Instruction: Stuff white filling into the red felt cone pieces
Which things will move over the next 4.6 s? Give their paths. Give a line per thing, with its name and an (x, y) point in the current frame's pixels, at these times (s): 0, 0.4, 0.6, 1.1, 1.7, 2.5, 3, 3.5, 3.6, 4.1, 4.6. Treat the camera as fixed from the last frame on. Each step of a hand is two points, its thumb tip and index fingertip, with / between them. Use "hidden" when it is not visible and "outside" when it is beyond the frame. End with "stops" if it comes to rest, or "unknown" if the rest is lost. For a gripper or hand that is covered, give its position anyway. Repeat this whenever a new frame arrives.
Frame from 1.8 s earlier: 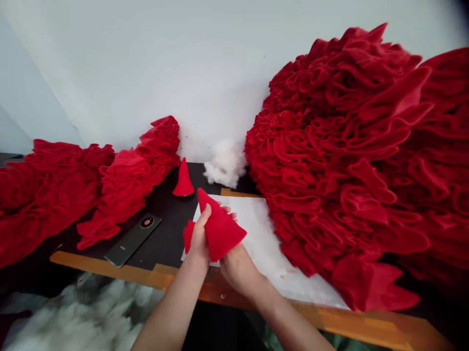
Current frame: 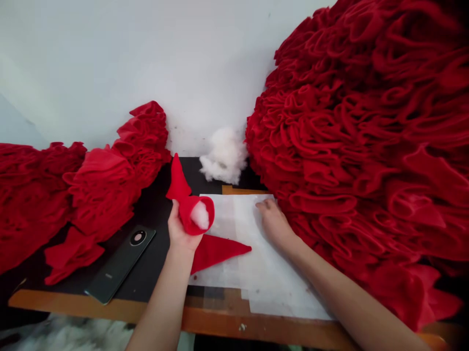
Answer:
red felt cone: (196, 214) (197, 218) (202, 217) (203, 219) (204, 219) (208, 216) (207, 216) (205, 216) (204, 217) (205, 215) (213, 207)
wad of white filling: (199, 215) (207, 219) (207, 221) (208, 225) (209, 225) (217, 219) (216, 224) (211, 222) (210, 222) (215, 225) (219, 228)
left hand: (177, 200)/(188, 195) (182, 202)/(198, 200) (189, 203)/(200, 207) (189, 204)/(202, 206) (193, 206)/(203, 209) (199, 204)/(209, 210) (198, 202)/(215, 207) (194, 203)/(207, 208) (193, 202)/(209, 206) (196, 202)/(208, 205) (216, 213)/(209, 198)
right hand: (266, 215)/(256, 208) (215, 225)/(205, 217) (204, 228)/(201, 235) (223, 238)/(207, 231) (220, 244)/(205, 235) (216, 232)/(206, 234) (216, 231)/(216, 217) (216, 230)/(203, 222) (221, 231)/(211, 220) (218, 227)/(205, 218) (233, 219)/(227, 217)

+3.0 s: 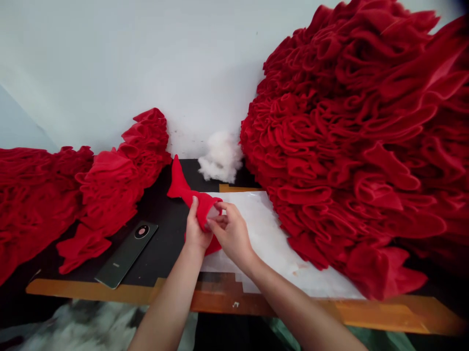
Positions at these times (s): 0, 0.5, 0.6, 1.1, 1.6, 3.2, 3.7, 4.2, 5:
red felt cone: (204, 208) (203, 208) (202, 209) (202, 207) (210, 200) (221, 211) (217, 199) (230, 193) (196, 193)
left hand: (197, 197)/(211, 200) (193, 197)/(205, 201) (193, 197)/(207, 200) (195, 196)/(206, 198) (212, 204)/(206, 193) (223, 211)/(224, 198) (222, 210)/(211, 193) (222, 210)/(221, 199) (183, 217)/(178, 207)
right hand: (213, 221)/(213, 208) (212, 220)/(201, 213) (217, 220)/(208, 210) (215, 217)/(203, 209) (228, 210)/(222, 208) (228, 187)/(225, 183) (221, 205)/(218, 193) (237, 199)/(233, 192) (181, 205)/(187, 191)

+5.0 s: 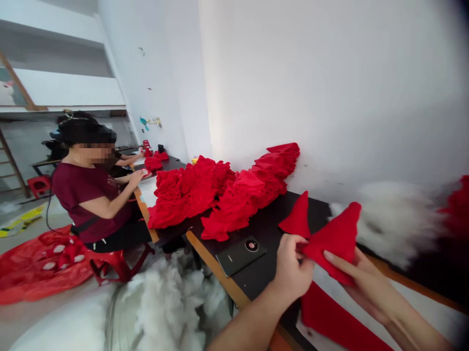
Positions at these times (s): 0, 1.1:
red felt cone: (336, 244) (284, 232)
left hand: (311, 261)/(309, 246) (262, 247)/(261, 236)
right hand: (323, 249)/(324, 235) (290, 241)/(296, 230)

